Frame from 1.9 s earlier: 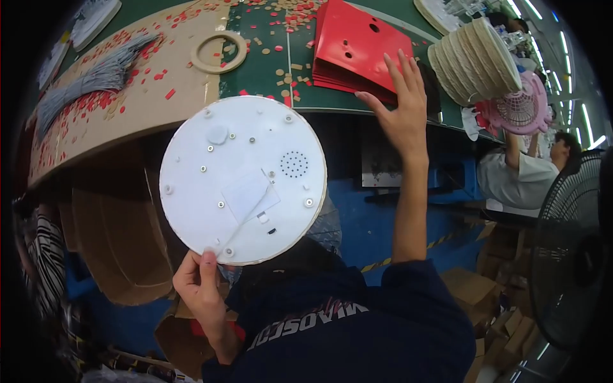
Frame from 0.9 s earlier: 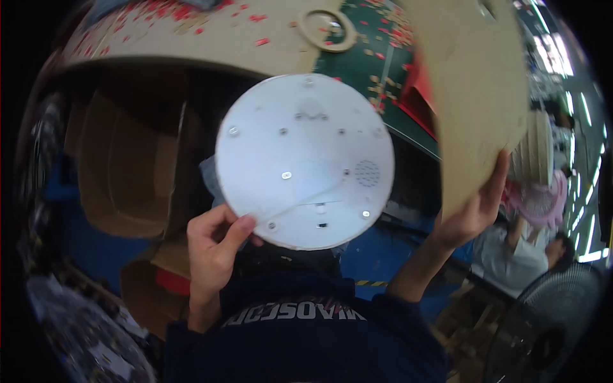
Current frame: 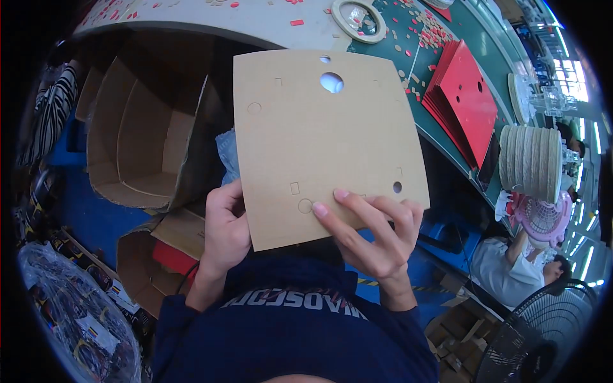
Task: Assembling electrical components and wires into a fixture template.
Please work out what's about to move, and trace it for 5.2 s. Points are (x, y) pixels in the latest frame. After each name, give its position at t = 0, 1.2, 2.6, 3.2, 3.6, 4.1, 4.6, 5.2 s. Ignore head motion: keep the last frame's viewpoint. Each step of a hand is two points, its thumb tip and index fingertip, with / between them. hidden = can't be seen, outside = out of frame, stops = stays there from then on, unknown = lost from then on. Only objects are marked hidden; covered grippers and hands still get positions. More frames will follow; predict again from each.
left hand: (265, 195)/(274, 182) (249, 117)/(229, 85) (284, 124)/(261, 61) (278, 128)/(260, 57) (274, 129)/(263, 66) (288, 231)/(300, 143) (322, 204)/(348, 130) (311, 181)/(326, 118)
right hand: (338, 220)/(321, 208) (294, 233)/(303, 209) (395, 173)/(410, 133) (370, 204)/(409, 138) (383, 181)/(410, 125) (390, 181)/(416, 125) (361, 183)/(410, 104) (372, 166)/(409, 90)

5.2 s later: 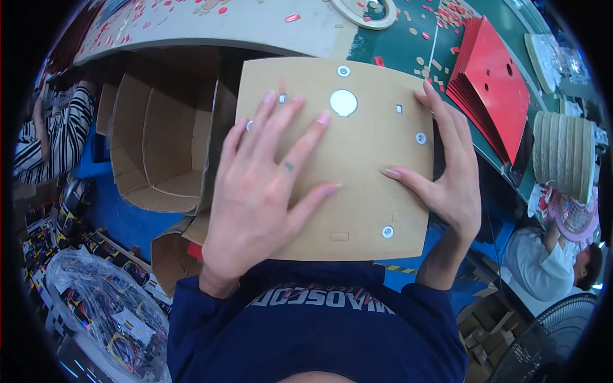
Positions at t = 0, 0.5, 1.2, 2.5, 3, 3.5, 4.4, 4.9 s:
red and brown punched cardboard sheet: (333, 161) (338, 159) (333, 154) (342, 151) (340, 154) (341, 152) (344, 149) (345, 147)
thin gray wire tie: hidden hidden hidden hidden (491, 219) (436, 220) (499, 235) (490, 205)
left hand: (323, 193)/(332, 126) (336, 229)/(353, 153) (369, 245)/(401, 199) (348, 245)/(381, 203) (347, 253)/(382, 217) (348, 250)/(381, 213) stops
right hand: (391, 170)/(426, 83) (364, 24)/outside outside unknown

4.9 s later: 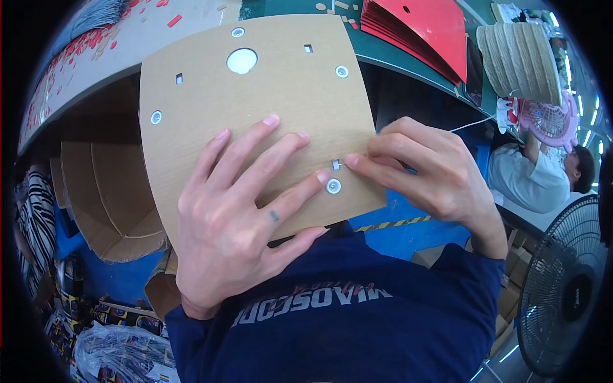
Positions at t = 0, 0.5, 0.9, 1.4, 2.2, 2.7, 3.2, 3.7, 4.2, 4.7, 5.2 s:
red and brown punched cardboard sheet: (259, 124) (257, 121) (254, 123) (257, 124) (253, 128) (264, 131) (248, 138) (240, 141) stops
thin gray wire tie: (454, 130) (449, 121) (460, 139) (459, 150) (423, 145) (404, 150) (371, 160) (375, 162) (378, 159) (370, 158) (375, 157)
left hand: (303, 231)/(324, 178) (306, 230)/(323, 179) (312, 236)/(320, 181) (326, 219)/(305, 147) (288, 194)/(282, 181) (225, 195)/(204, 201) (210, 207)/(166, 129) (217, 203)/(161, 118) (218, 207)/(166, 115) stops
right hand: (386, 182)/(359, 152) (387, 184)/(356, 151) (385, 185)/(358, 152) (377, 189)/(352, 160) (345, 233)/(331, 148) (305, 221)/(280, 164) (279, 182)/(234, 177) (295, 196)/(246, 188) (318, 208)/(257, 193) (309, 198)/(254, 188) (313, 204)/(260, 188)

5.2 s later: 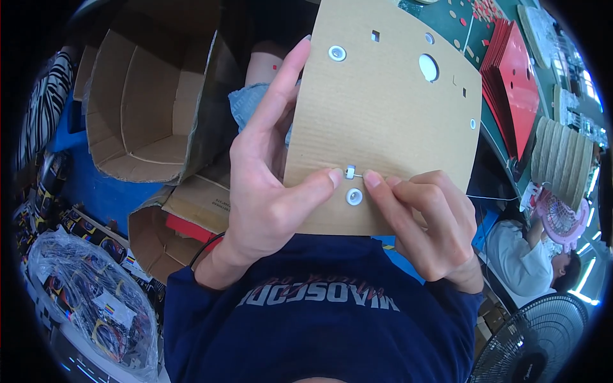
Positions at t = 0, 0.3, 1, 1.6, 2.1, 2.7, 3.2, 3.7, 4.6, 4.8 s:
red and brown punched cardboard sheet: (387, 124) (391, 128) (391, 127) (396, 129) (393, 130) (385, 126) (381, 133) (354, 140) (370, 148) (369, 146)
thin gray wire tie: (473, 196) (471, 202) (482, 198) (475, 201) (413, 192) (399, 190) (450, 205) (397, 202) (465, 226) (463, 216)
left hand: (333, 174)/(303, 45) (336, 181)/(309, 46) (327, 196)/(302, 53) (313, 175)/(315, 175) (307, 166)/(300, 172) (301, 166)/(307, 166) (304, 141)/(295, 150) (280, 95)/(266, 37) (356, 200)/(402, 158) (365, 209)/(409, 155)
right hand: (393, 208)/(371, 175) (384, 202)/(364, 173) (376, 203)/(376, 178) (386, 194)/(384, 178) (357, 232)/(371, 185) (346, 234)/(351, 180) (334, 242)/(324, 185) (436, 296)/(427, 261) (521, 174)/(530, 158) (458, 140)/(459, 119)

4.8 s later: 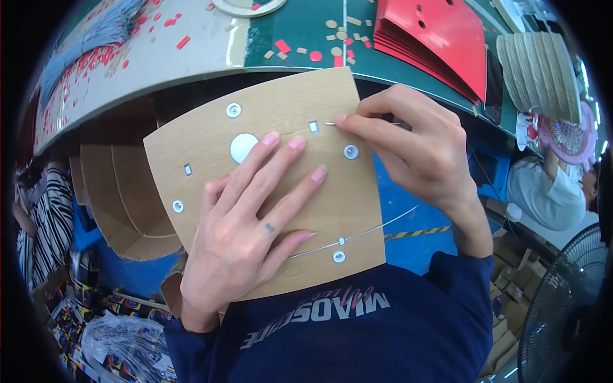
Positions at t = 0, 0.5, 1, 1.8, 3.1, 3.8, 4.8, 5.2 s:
thin gray wire tie: (402, 214) (407, 212) (394, 215) (389, 213) (398, 211) (409, 155) (341, 235) (352, 231)
left hand: (299, 240)/(313, 177) (305, 238)/(306, 153) (303, 237)/(309, 151) (308, 236)/(310, 151) (299, 206)/(277, 106) (234, 167)/(225, 158) (220, 172)/(182, 102) (213, 174)/(186, 104)
right hand: (370, 131)/(346, 115) (377, 157)/(343, 121) (380, 162)/(343, 123) (386, 172)/(345, 131) (374, 160)/(339, 123) (335, 193)/(330, 172) (265, 144)/(224, 137) (302, 164)/(243, 149)

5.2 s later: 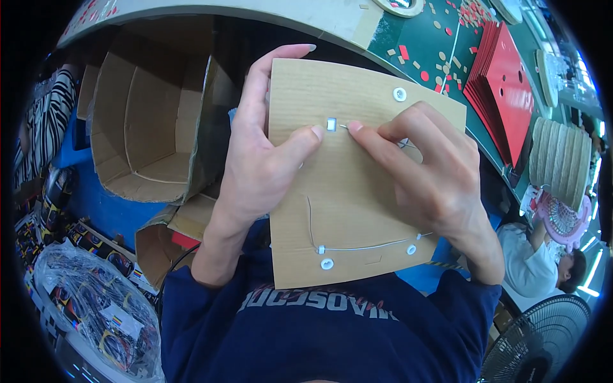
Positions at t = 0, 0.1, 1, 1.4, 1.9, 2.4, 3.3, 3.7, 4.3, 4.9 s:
red and brown punched cardboard sheet: (366, 174) (368, 174) (373, 169) (371, 171) (373, 179) (375, 183) (374, 182) (382, 168) stops
thin gray wire tie: (430, 233) (435, 232) (447, 222) (444, 224) (443, 228) (445, 229) (428, 235) (457, 204) (449, 195) (439, 199)
left hand: (316, 132)/(304, 48) (318, 130)/(306, 48) (320, 125)/(315, 46) (318, 129)/(309, 41) (318, 136)/(311, 42) (327, 133)/(310, 45) (311, 128)/(303, 132) (308, 117)/(315, 111) (311, 112)/(304, 127) (296, 90)/(309, 102)
right hand: (392, 160)/(361, 123) (392, 162)/(357, 123) (398, 170)/(367, 120) (393, 166)/(361, 120) (394, 175)/(367, 128) (384, 159)/(372, 130) (380, 160)/(368, 134) (455, 189)/(478, 166) (423, 211)/(440, 183) (418, 205)/(437, 191)

